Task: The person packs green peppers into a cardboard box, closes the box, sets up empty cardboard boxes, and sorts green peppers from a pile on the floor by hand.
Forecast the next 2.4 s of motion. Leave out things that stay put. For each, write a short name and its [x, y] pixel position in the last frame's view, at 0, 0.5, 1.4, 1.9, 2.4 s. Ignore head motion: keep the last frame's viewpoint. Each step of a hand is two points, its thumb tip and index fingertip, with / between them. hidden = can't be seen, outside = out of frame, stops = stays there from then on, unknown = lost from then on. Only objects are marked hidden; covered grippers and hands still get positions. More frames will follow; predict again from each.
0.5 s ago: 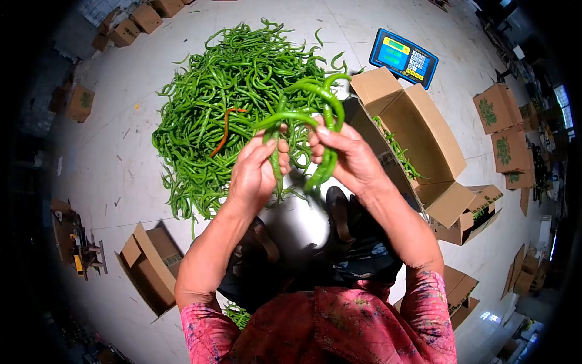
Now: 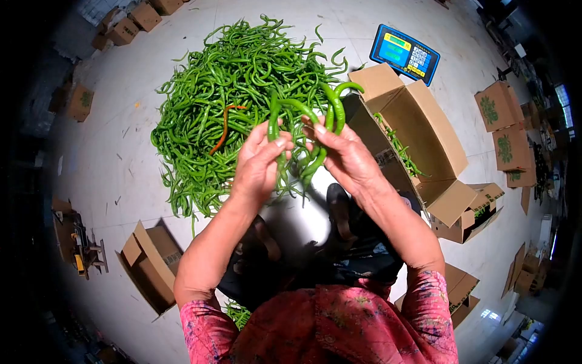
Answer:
small bunch of curved green peppers: [277, 123] [284, 135] [400, 56] hidden hidden
bunch of long green peppers: [329, 127] [316, 133] [308, 191] [336, 178] [353, 113]
left hand: [280, 137]/[281, 122] [293, 148]/[297, 133] [399, 91]/[396, 63] [425, 103]/[430, 83] [368, 123]/[346, 105]
right hand: [317, 125]/[313, 118] [307, 134]/[297, 129] [303, 169]/[294, 163] [333, 154]/[321, 151] [354, 144]/[360, 115]

